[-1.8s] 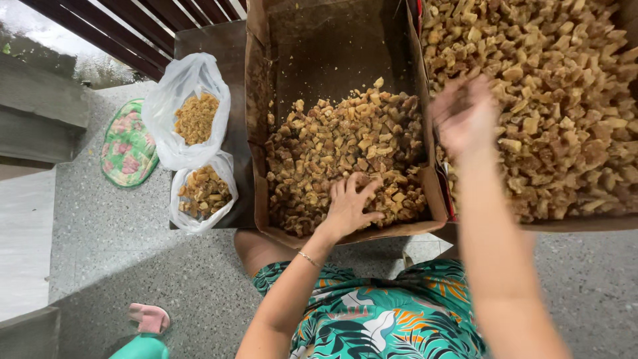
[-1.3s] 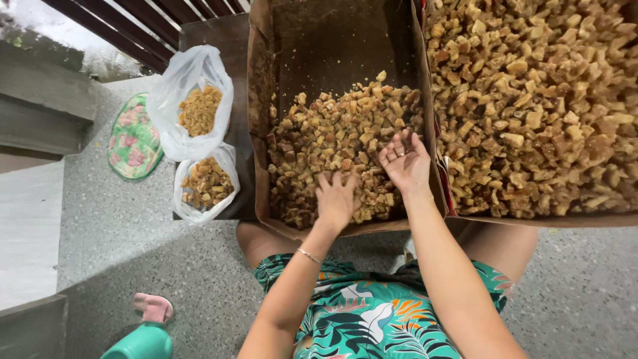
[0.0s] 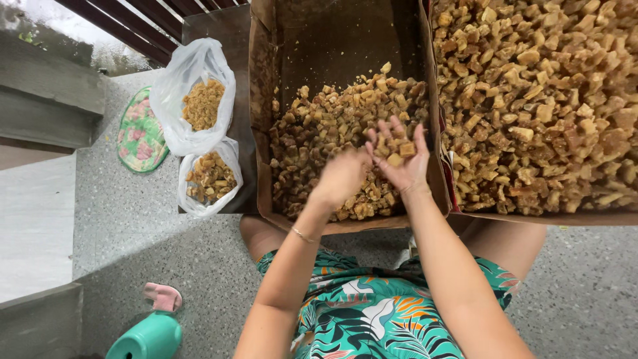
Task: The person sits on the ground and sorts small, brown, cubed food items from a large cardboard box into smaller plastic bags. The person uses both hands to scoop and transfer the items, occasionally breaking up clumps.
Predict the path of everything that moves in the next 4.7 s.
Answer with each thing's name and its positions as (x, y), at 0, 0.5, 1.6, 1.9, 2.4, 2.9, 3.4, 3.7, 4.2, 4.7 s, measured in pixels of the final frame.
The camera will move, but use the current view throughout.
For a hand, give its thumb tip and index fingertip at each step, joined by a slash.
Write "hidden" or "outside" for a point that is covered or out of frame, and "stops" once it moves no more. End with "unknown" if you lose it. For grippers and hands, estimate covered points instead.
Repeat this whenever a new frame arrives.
left hand: (362, 170)/(371, 163) (374, 194)/(375, 191) (363, 128)/(369, 117) (369, 132)/(373, 113) (357, 127)/(364, 113) (349, 123)/(357, 114) (401, 142)/(399, 122) (379, 134)/(383, 121) (367, 129)/(379, 119) (372, 130)/(377, 127)
right hand: (423, 125)/(392, 116) (423, 122)/(395, 116) (413, 124)/(379, 118) (411, 124)/(378, 121) (411, 124)/(380, 121) stops

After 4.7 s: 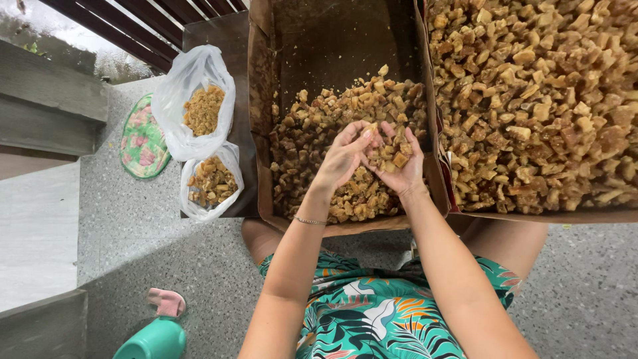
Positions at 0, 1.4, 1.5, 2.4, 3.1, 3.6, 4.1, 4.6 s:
handful of brown food cubes: (391, 150) (398, 149) (398, 149) (400, 143) (398, 145) (399, 147) (413, 146) (558, 25)
left hand: (371, 133)/(376, 130) (379, 137)/(381, 116) (384, 140)/(389, 118) (392, 163)/(389, 154) (374, 149)/(380, 142) (389, 166)/(390, 149) (383, 199)/(366, 160) (380, 216)/(373, 178)
right hand: (409, 128)/(382, 123) (418, 130)/(397, 125) (417, 131)/(394, 123) (416, 132)/(400, 125) (416, 132)/(398, 125) (415, 132)/(396, 127) (429, 123)/(415, 126) outside/(607, 14)

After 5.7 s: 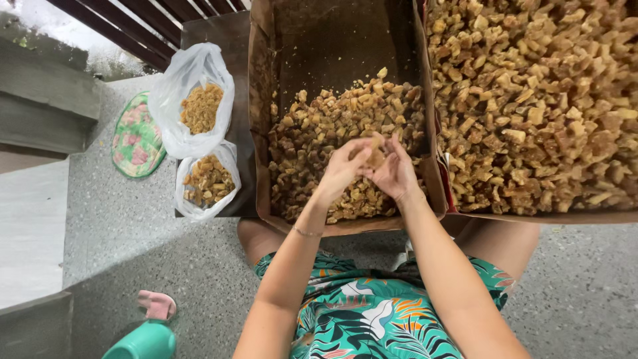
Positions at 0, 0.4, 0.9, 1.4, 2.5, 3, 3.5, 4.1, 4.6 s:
handful of brown food cubes: (375, 154) (380, 148) (376, 153) (375, 157) (389, 152) (393, 150) (401, 149) (389, 152) (389, 153)
left hand: (367, 151)/(373, 142) (343, 124)/(374, 128) (368, 152)/(366, 129) (369, 151)/(366, 139) (382, 160)/(386, 149) (360, 151)/(371, 135) (353, 204)/(348, 182) (364, 151)/(385, 135) (379, 135)/(392, 118)
right hand: (394, 137)/(373, 138) (397, 134)/(375, 127) (381, 144)/(371, 138) (378, 143)/(375, 143) (414, 133)/(382, 126) (424, 131)/(394, 126) (424, 129)/(404, 124) (411, 135)/(384, 122) (409, 137)/(380, 125)

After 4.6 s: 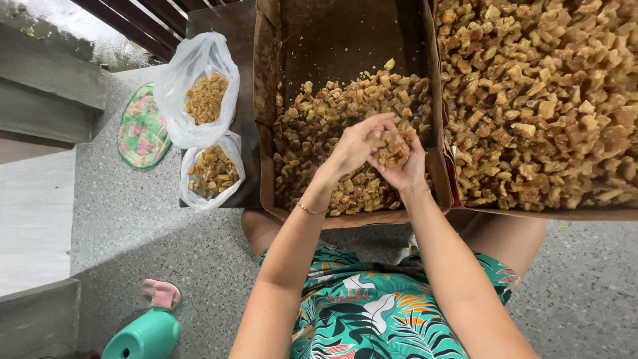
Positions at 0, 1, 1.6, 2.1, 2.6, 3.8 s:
left hand: (382, 131)/(396, 113) (378, 141)/(378, 125) (381, 144)/(380, 123) (362, 213)/(348, 172) (341, 164)/(340, 161) (360, 135)/(368, 119)
right hand: (412, 132)/(383, 120) (389, 133)/(380, 132) (404, 129)/(391, 121) (412, 127)/(398, 122) (412, 128)/(393, 120) (411, 129)/(391, 121)

